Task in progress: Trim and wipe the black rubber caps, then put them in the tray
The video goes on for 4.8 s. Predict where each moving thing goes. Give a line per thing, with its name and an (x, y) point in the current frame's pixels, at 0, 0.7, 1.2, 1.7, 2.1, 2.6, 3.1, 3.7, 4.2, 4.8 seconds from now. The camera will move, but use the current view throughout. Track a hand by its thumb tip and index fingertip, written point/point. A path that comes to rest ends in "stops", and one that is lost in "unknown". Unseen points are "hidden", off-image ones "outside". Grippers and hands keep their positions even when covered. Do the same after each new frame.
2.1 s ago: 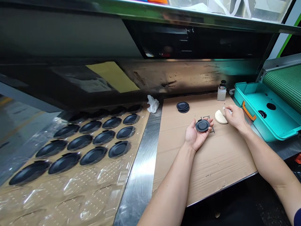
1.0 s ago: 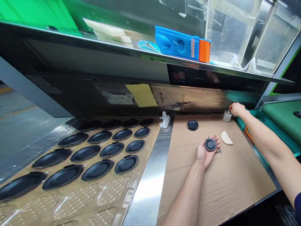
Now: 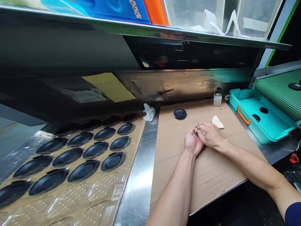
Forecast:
black rubber cap: (197, 132) (201, 131) (202, 131) (200, 127) (200, 131) (201, 131) (195, 129) (195, 130) (206, 129) (193, 137)
small white cloth: (196, 130) (200, 126) (203, 126) (202, 136) (201, 135) (205, 131) (234, 130) stops
cream half-round sponge: (218, 122) (218, 122) (218, 122) (218, 122) (218, 122) (218, 122) (213, 121) (202, 124) (203, 126) (205, 128)
left hand: (196, 127)/(202, 122) (197, 127)/(202, 121) (195, 127)/(202, 121) (198, 127)/(203, 124) (194, 127)/(200, 123) (194, 127)/(200, 122) (187, 125)/(195, 121) (188, 125)/(196, 121) (207, 128)/(186, 117) (195, 129)/(191, 131)
right hand: (197, 132)/(196, 133) (202, 126)/(202, 128) (205, 127)/(204, 127) (198, 133)/(195, 134) (202, 135)/(201, 135) (207, 131)/(206, 132) (211, 124)/(212, 122) (201, 133)/(199, 129) (207, 133)/(203, 128) (204, 134)/(203, 129)

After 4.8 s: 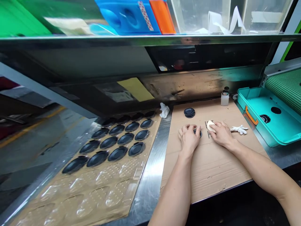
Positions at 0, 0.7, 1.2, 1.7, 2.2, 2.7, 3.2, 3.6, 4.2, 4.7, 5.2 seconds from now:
black rubber cap: (198, 133) hidden hidden hidden (189, 140) stops
black rubber cap: outside outside (270, 92) (202, 129) (206, 126) (206, 126) (207, 125) (206, 127) (209, 125) (209, 127) (207, 129)
cream half-round sponge: (211, 126) (217, 125) (216, 122) (215, 118) (205, 130) (209, 122) (212, 122) (207, 126) (215, 120) (213, 133) (207, 127)
left hand: (201, 126)/(198, 127) (282, 95)/(279, 88) (275, 91)/(268, 88) (194, 122)/(203, 122) (203, 122)/(211, 119) stops
right hand: (210, 131)/(209, 127) (205, 134)/(207, 133) (206, 135)/(207, 132) (211, 124)/(211, 117) (206, 133)/(203, 128) (208, 131)/(206, 128) (210, 131)/(210, 119) (208, 125)/(208, 121) (212, 124)/(213, 120) (212, 130)/(211, 131) (209, 123)/(210, 118)

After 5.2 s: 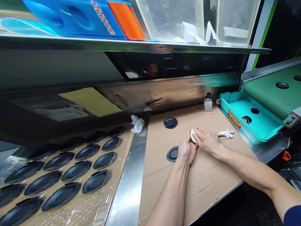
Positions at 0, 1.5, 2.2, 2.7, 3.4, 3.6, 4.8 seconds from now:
black rubber cap: (193, 137) (193, 136) (199, 139) (201, 141) (202, 141) (202, 140) (195, 137)
small white cloth: (226, 134) (217, 134) (204, 135) (207, 140) (208, 141) (209, 142) (197, 134)
cream half-round sponge: (193, 136) (207, 124) stops
left hand: (190, 132)/(195, 128) (188, 132)/(197, 129) (194, 127)/(203, 137) (197, 129)/(205, 139) (198, 128)/(205, 139) (198, 129)/(205, 137) (187, 128)/(198, 133)
right hand: (195, 131)/(195, 125) (212, 129)/(213, 131) (201, 134)/(202, 136) (203, 133)/(204, 137) (203, 134)/(205, 138) (204, 134)/(205, 137) (197, 134)/(196, 135)

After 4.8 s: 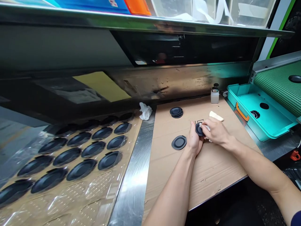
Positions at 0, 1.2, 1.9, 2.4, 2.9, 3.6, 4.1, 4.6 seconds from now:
black rubber cap: (200, 129) (198, 127) (207, 138) (207, 139) (185, 131) (175, 147) hidden hidden
black rubber cap: (295, 79) (295, 79) (295, 79) (295, 79) (295, 79) (295, 79) (295, 79) (238, 95)
small white cloth: (202, 126) (226, 141) stops
left hand: (192, 120)/(203, 126) (210, 129)/(190, 116) (209, 129)/(208, 132) (213, 144)/(211, 129) (193, 136)/(184, 120) (180, 146)/(174, 132) (290, 91)/(288, 80) (238, 93)/(234, 91)
right hand: (202, 126)/(201, 127) (211, 123)/(210, 118) (211, 123)/(211, 119) (211, 123)/(211, 118) (210, 124)/(210, 120) (209, 124)/(210, 121) unknown

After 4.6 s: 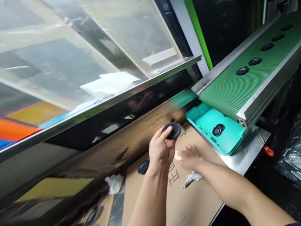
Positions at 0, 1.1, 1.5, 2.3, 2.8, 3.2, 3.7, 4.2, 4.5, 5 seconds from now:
black rubber cap: (172, 131) (166, 163) (164, 172) (164, 171) (163, 174) (162, 177) (167, 177) (162, 175) (155, 177) (159, 176)
small white cloth: (192, 179) (192, 179) (192, 179) (192, 179) (192, 179) (192, 179) (192, 179) (192, 179) (192, 179) (161, 168)
cream half-round sponge: (178, 155) (162, 175) (163, 165) (167, 170) (168, 168) (165, 176) (164, 173) (167, 171) (176, 155) (173, 157)
left hand: (174, 127)/(172, 126) (159, 168)/(163, 163) (159, 168)/(165, 160) (155, 169)/(163, 160) (158, 169)/(164, 163) (158, 169)/(164, 164) (160, 167)/(168, 162) (157, 171)/(162, 165) (146, 173)/(151, 169) (152, 172)/(160, 167)
right hand: (179, 160)/(179, 156) (167, 175)/(160, 170) (167, 176)/(161, 172) (163, 171)/(162, 167) (167, 171)/(165, 165) (165, 172)/(165, 162) (163, 169)/(164, 161) (166, 169)/(167, 162) (175, 167)/(181, 157) (165, 166)/(166, 167)

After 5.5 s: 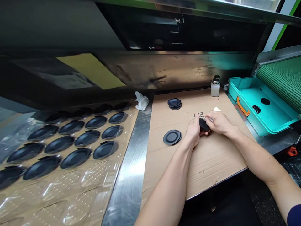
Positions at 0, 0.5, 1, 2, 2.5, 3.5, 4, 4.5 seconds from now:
black rubber cap: (204, 125) (205, 126) (206, 127) (194, 119) (195, 116) hidden hidden (220, 194)
stack of black rubber caps: (174, 104) (174, 104) (174, 104) (174, 104) (174, 104) hidden hidden (220, 196)
small white cloth: (206, 119) (206, 120) (208, 121) (231, 126) stops
cream half-round sponge: (217, 110) (217, 110) (217, 110) (202, 113) (217, 112) (219, 113) stops
orange air blow gun: (292, 151) (292, 151) (292, 151) (292, 151) (292, 151) (292, 151) (280, 155) (292, 198)
left hand: (199, 114)/(206, 120) (203, 114)/(208, 124) (202, 113)/(208, 123) (190, 113)/(196, 111) (204, 118)/(180, 100) unknown
right hand: (206, 119)/(205, 120) (208, 120)/(208, 123) (210, 120)/(210, 123) (200, 121)/(199, 119) (215, 114)/(217, 113) (219, 112)/(218, 111) (280, 157)/(287, 155) (285, 199)/(279, 186)

